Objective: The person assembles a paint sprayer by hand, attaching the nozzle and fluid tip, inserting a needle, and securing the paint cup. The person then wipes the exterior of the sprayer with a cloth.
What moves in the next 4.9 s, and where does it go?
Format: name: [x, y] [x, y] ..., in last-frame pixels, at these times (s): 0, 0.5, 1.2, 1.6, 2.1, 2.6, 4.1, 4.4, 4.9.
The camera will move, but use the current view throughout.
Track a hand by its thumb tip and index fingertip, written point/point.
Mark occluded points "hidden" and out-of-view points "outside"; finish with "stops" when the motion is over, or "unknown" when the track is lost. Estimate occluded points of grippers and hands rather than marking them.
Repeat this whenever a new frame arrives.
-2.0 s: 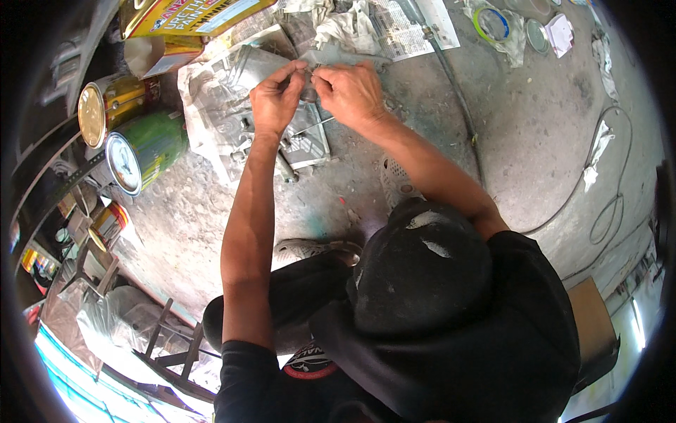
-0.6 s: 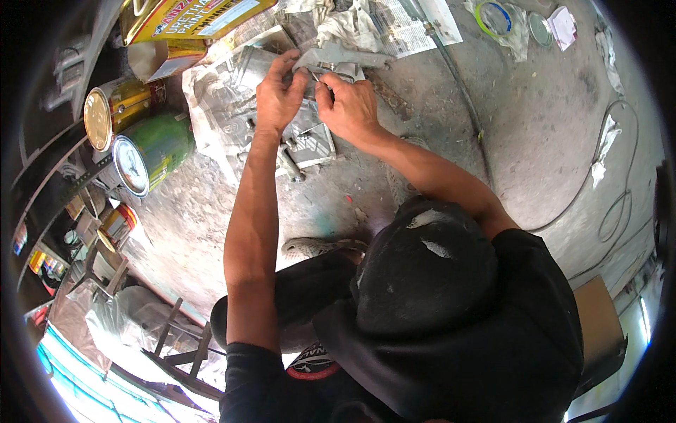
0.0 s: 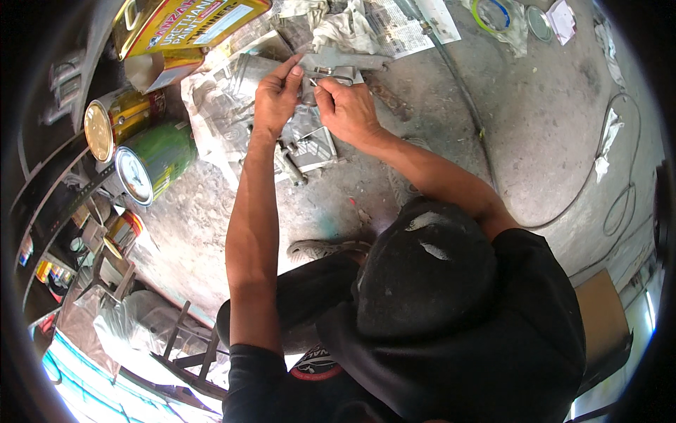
right hand: [318, 90]/[321, 93] [321, 89]/[324, 92] [319, 88]/[324, 95] [317, 88]/[322, 90] [317, 88]/[323, 93] [318, 88]/[322, 91] [323, 86]/[321, 80] [316, 78]/[313, 69] [318, 82]/[313, 70]

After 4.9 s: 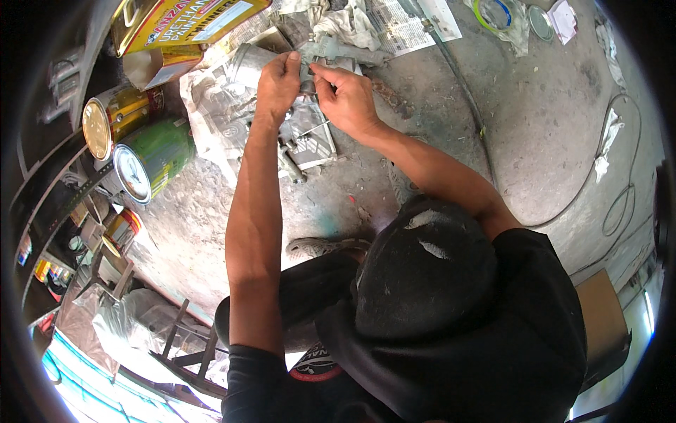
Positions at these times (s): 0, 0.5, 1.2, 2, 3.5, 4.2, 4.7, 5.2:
grey paint spray gun with metal cup: [305, 58] [305, 58] [307, 57] [303, 57] [302, 59] [302, 71] stops
left hand: [296, 55]/[299, 62] [296, 52]/[300, 61] [297, 52]/[302, 60] [295, 50]/[307, 61] [293, 50]/[304, 60] [283, 63]/[307, 63] [290, 63]/[309, 68] [295, 63]/[308, 66]
right hand: [318, 79]/[313, 67] [317, 78]/[311, 66] [317, 69]/[312, 55] [314, 75]/[308, 63] [310, 67]/[302, 56] [320, 79]/[307, 64] [317, 78]/[310, 58] [321, 69]/[319, 62]

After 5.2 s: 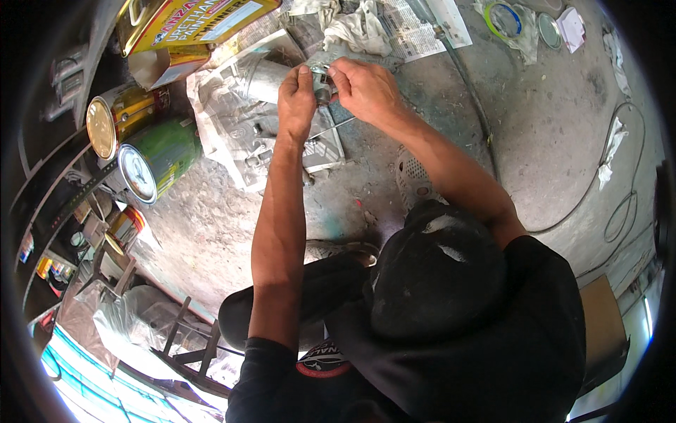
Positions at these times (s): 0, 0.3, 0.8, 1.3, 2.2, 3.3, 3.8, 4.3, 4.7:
right hand: [332, 73]/[330, 65] [331, 78]/[326, 67] [329, 78]/[318, 66] [330, 77]/[320, 65] [333, 74]/[316, 69] [332, 68]/[311, 55] [339, 65]/[331, 65] [333, 63]/[313, 57] [335, 65]/[307, 61]

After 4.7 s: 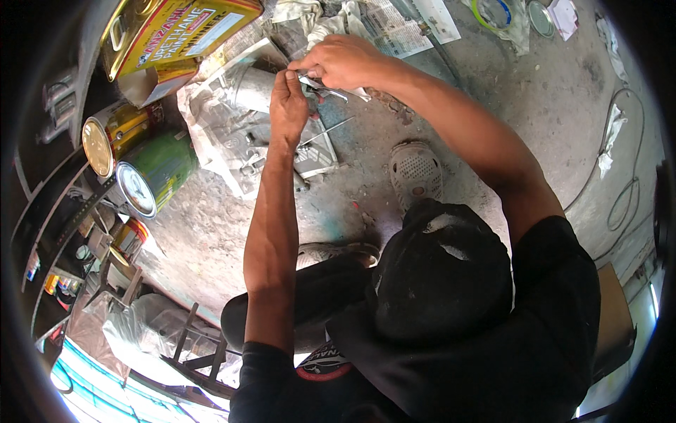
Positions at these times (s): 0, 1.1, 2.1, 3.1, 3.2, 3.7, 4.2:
right hand: [321, 70]/[292, 68] [317, 69]/[292, 64] [314, 69]/[307, 51] [319, 71]/[319, 68] [319, 74]/[316, 72] [326, 84]/[313, 79] [322, 79]/[321, 77]

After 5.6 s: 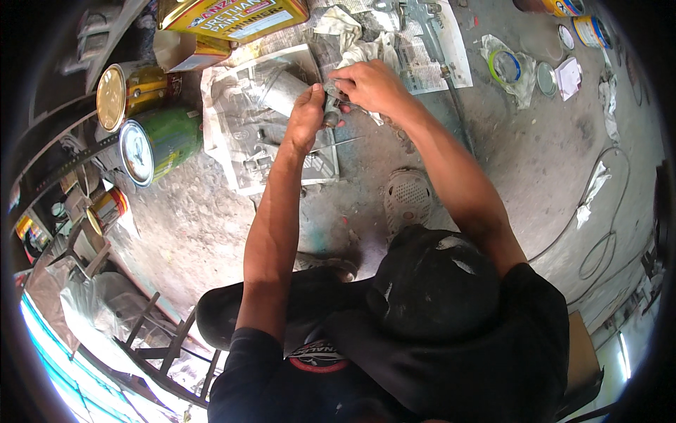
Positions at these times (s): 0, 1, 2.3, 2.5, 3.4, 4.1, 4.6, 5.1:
grey paint spray gun with metal cup: [328, 96] [322, 96] [338, 104] [341, 103] [345, 97] [349, 96] [344, 97] [343, 97]
small metal pin: hidden [329, 77] [243, 134] [249, 122] [244, 123] hidden hidden hidden
left hand: [318, 84]/[340, 91] [332, 92]/[321, 83] [380, 117]/[359, 86] [383, 115]/[360, 83] [390, 114]/[364, 80] [386, 108]/[373, 80] [355, 92]/[364, 90] [365, 99]/[363, 90]
right hand: [342, 88]/[334, 80] [330, 83]/[332, 77] [243, 142]/[251, 137] [251, 135]/[258, 129] [243, 127]/[244, 122] [241, 128]/[246, 123] [233, 141]/[234, 134] [234, 130]/[240, 126]

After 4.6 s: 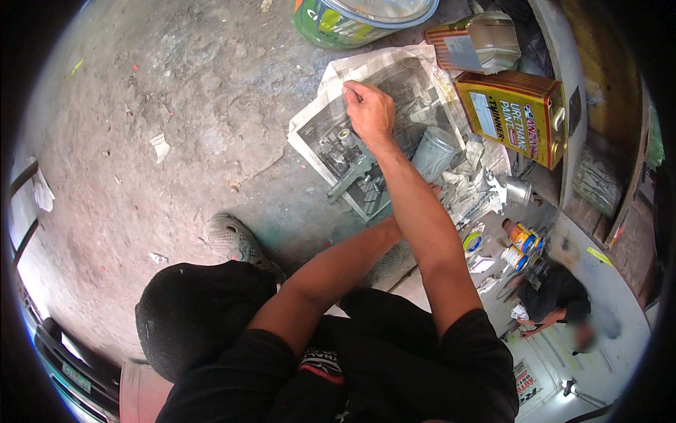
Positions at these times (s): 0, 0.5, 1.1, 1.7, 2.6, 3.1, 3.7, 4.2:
grey paint spray gun with metal cup: [423, 178] [424, 179] [421, 179] [423, 184] [416, 181] [419, 187] [425, 192] [430, 196]
left hand: [439, 193]/[434, 190] [440, 204]/[437, 192] [424, 202]/[417, 182] [412, 193]/[416, 179] [406, 190]/[405, 184] [413, 199]/[409, 186] [412, 210]/[407, 195] [421, 212]/[413, 190]
right hand: [346, 89]/[349, 84] [356, 85]/[355, 84] [457, 199]/[455, 196] [431, 208]/[441, 192] [415, 224]/[422, 213] [414, 209]/[412, 204] [421, 208]/[421, 198] [426, 207]/[427, 200]

